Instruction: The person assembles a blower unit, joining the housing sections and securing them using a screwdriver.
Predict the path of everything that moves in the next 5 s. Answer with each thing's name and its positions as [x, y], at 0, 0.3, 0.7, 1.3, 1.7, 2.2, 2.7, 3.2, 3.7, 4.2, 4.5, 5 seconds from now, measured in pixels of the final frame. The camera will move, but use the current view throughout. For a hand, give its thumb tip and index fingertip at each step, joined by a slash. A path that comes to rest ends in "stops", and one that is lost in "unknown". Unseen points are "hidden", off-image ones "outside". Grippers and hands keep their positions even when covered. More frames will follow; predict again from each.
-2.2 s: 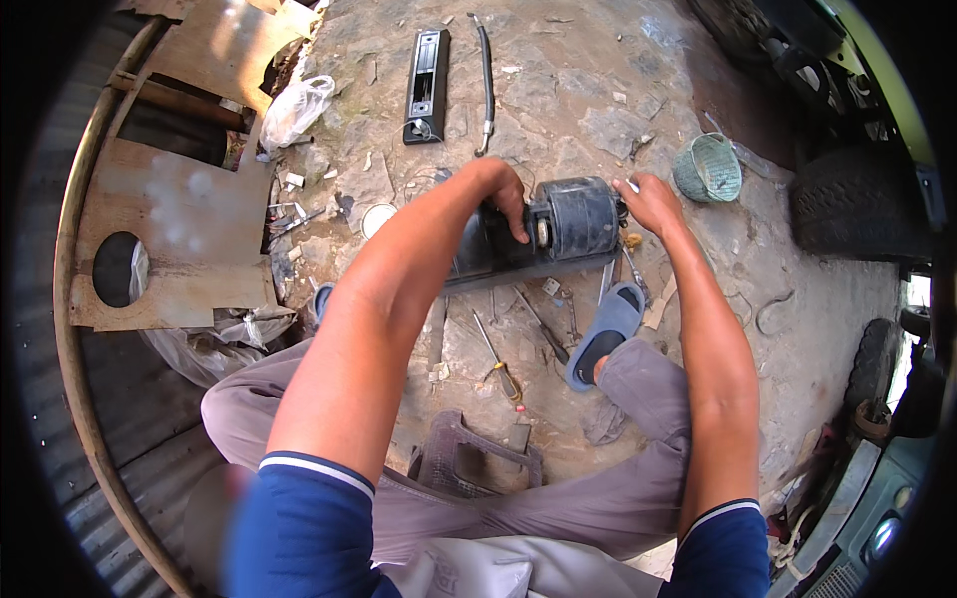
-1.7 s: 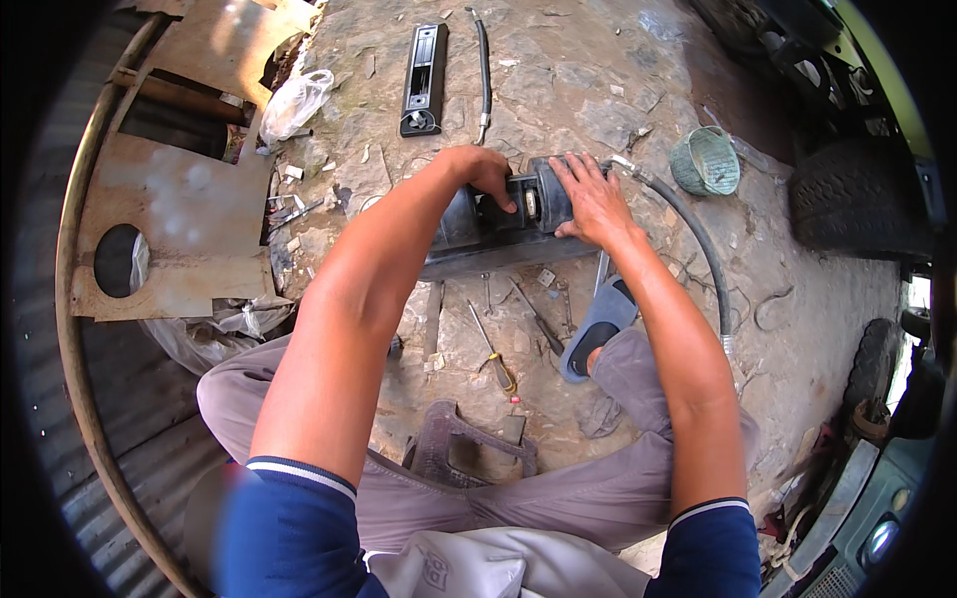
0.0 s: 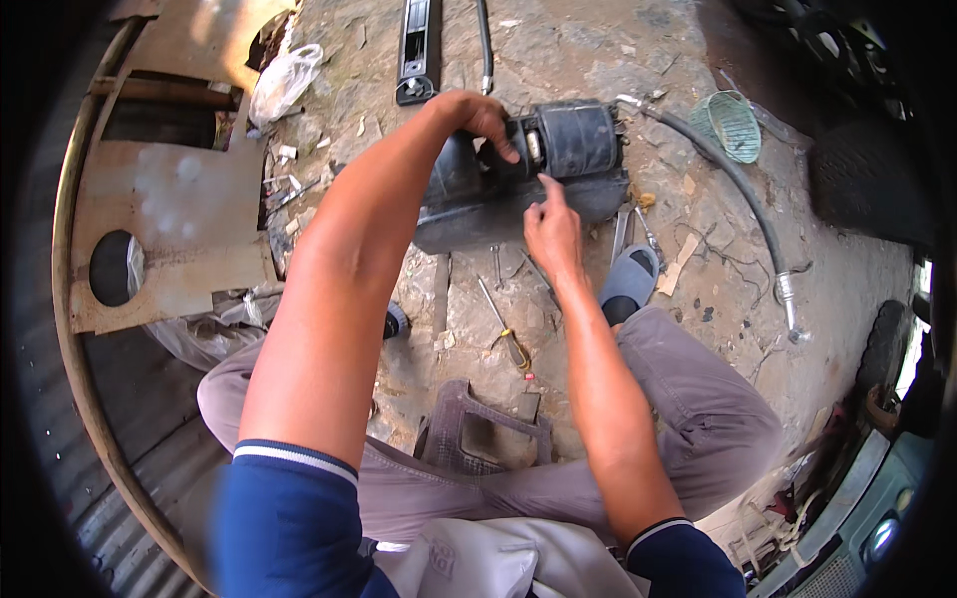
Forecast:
black blower unit: [513, 176] [521, 178] [525, 178] [519, 183] [518, 186] [508, 186] [507, 193] [496, 209] [494, 215] [482, 185] [520, 177] [520, 176]
small metal screw: hidden hidden hidden hidden hidden hidden hidden hidden hidden [341, 110] [603, 195] [529, 187]
left hand: [512, 168]/[499, 140] [520, 166]/[507, 142] [518, 171]/[506, 139] [522, 177]/[507, 141] [525, 170]/[504, 134] [530, 194]/[525, 153] [576, 141]/[577, 133] [594, 167]/[601, 147] [601, 202]/[603, 167] [556, 185]/[551, 136] [518, 172]/[500, 136] [508, 169]/[494, 131]
right hand: [537, 202]/[551, 168] [507, 219]/[529, 177] [525, 201]/[543, 179] [562, 147]/[563, 136] [542, 148]/[543, 97] [556, 184]/[544, 129] [392, 146]/[397, 143] [401, 182]/[402, 183] [398, 190]/[405, 191] [354, 115]/[356, 104] [595, 192]/[596, 189] [533, 195]/[535, 193]

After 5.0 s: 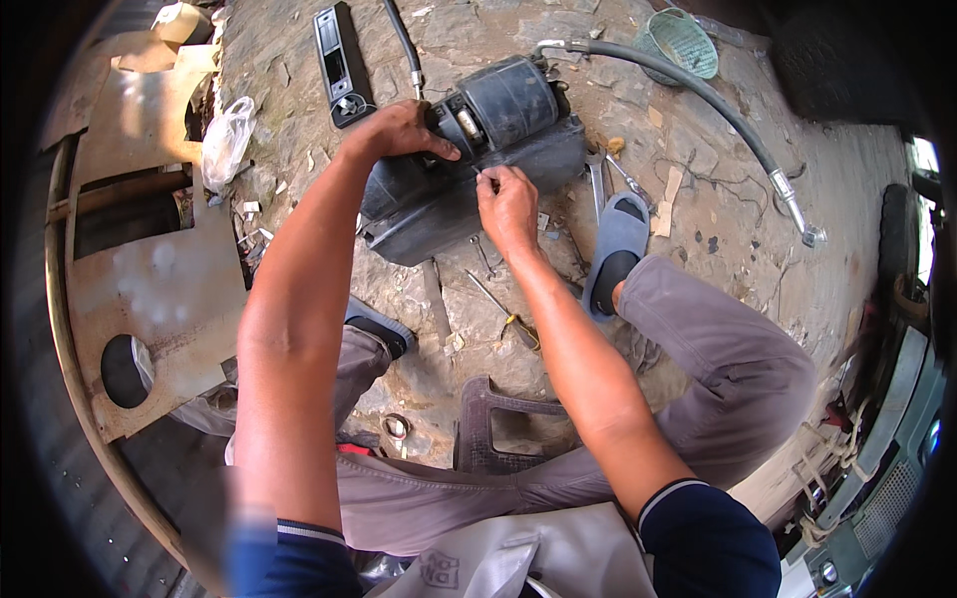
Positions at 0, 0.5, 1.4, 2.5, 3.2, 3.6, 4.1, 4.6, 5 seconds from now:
yellow and grey screwdriver: [511, 318] [511, 318] [511, 318] [511, 318] [511, 318] [511, 318] [511, 318] [516, 317] [537, 281]
right hand: [484, 177]/[486, 174] [479, 167]/[485, 169] [470, 170]/[486, 168] [476, 166]/[490, 168] [476, 171]/[489, 170] [477, 169]/[487, 171] [480, 182]/[492, 182] [527, 342]/[534, 325] [540, 306]/[554, 282]

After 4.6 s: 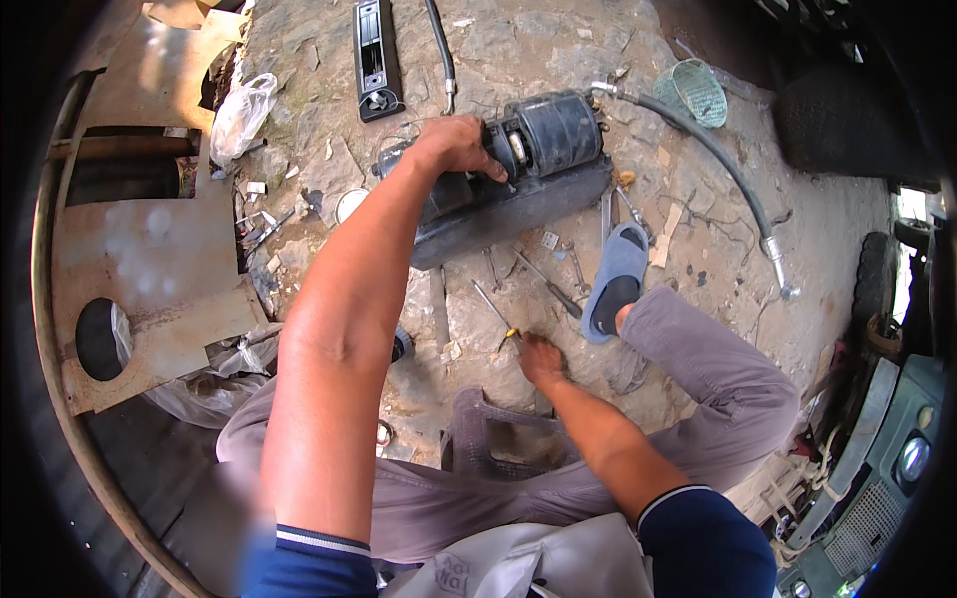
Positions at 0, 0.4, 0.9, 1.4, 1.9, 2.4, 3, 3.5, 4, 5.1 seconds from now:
yellow and grey screwdriver: [513, 332] [557, 297] [580, 250] [573, 249] [580, 254] [576, 259] [570, 263] [572, 264] [560, 256] [554, 261]
right hand: [520, 357]/[528, 341] [552, 319]/[565, 298] [592, 283]/[602, 256] [588, 278]/[599, 252] [603, 272]/[601, 266] [600, 277]/[595, 272] [584, 288]/[586, 279] [581, 298]/[590, 275] [578, 269]/[595, 254] [578, 273]/[581, 270]

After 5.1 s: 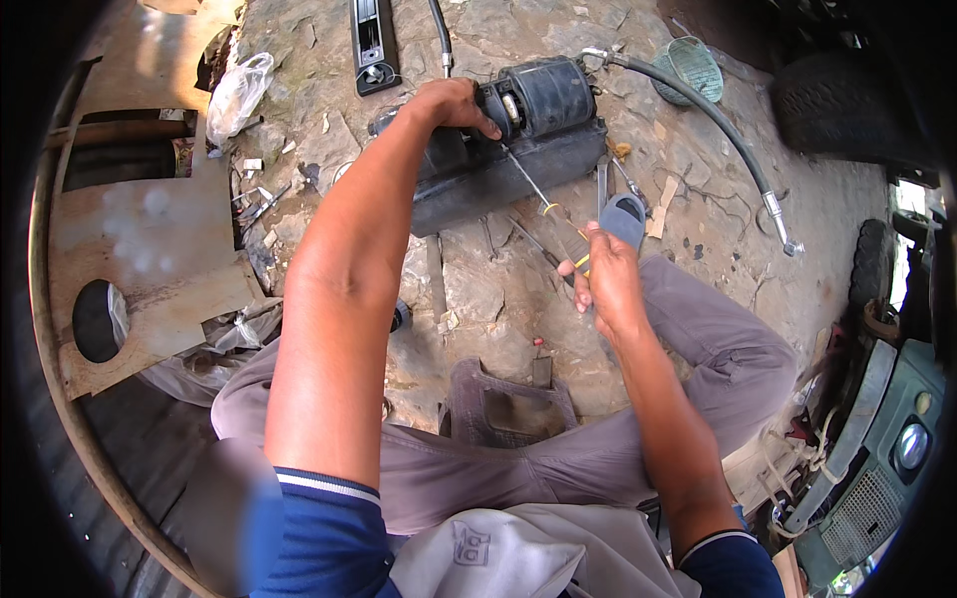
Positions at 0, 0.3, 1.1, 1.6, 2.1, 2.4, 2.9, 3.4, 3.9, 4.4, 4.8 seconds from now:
right hand: [577, 233]/[580, 232] [576, 234]/[586, 234] [574, 233]/[601, 232] [569, 251]/[599, 245] [572, 243]/[598, 242] [578, 242]/[604, 240] [569, 245]/[598, 236] [576, 240]/[596, 247] [569, 246]/[586, 242] [569, 241]/[568, 251] [563, 247]/[572, 254]

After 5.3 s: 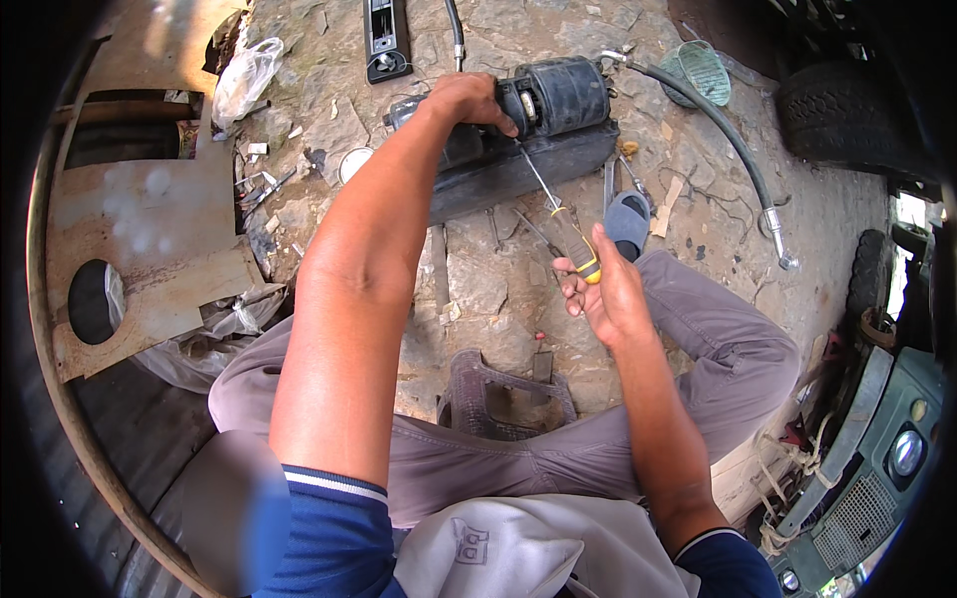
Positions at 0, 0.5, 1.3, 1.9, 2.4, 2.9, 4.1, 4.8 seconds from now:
right hand: [587, 235]/[579, 246] [590, 231]/[577, 246] [574, 227]/[565, 244] [568, 230]/[563, 241] [564, 232]/[562, 243] [570, 220]/[558, 237] [576, 221]/[568, 233] [575, 222]/[567, 231]

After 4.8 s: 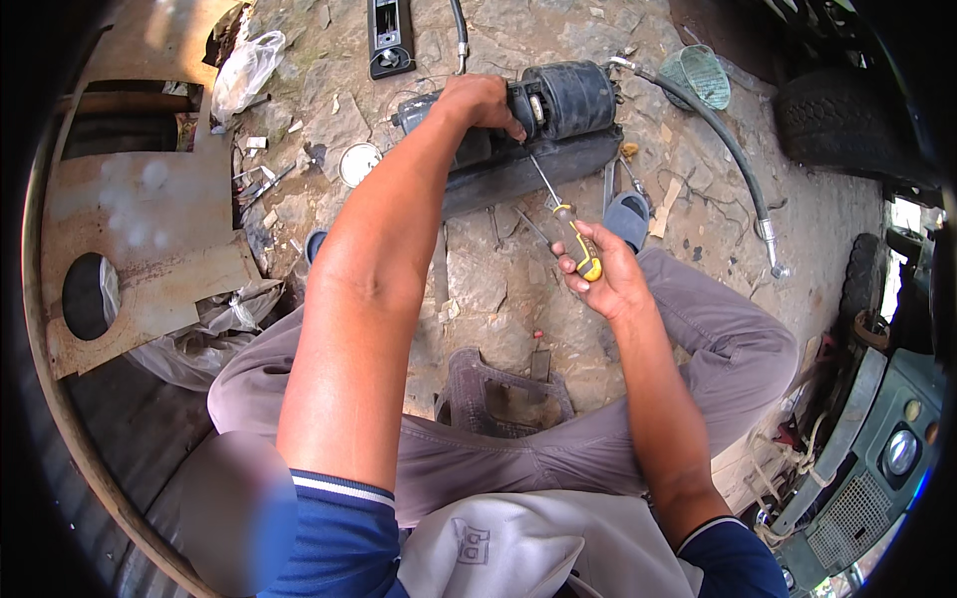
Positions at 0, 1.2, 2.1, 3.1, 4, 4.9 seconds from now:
right hand: [579, 220]/[569, 230] [570, 232]/[577, 234] [556, 229]/[576, 230] [557, 221]/[558, 234] [566, 219]/[573, 225] [556, 230]/[579, 222]

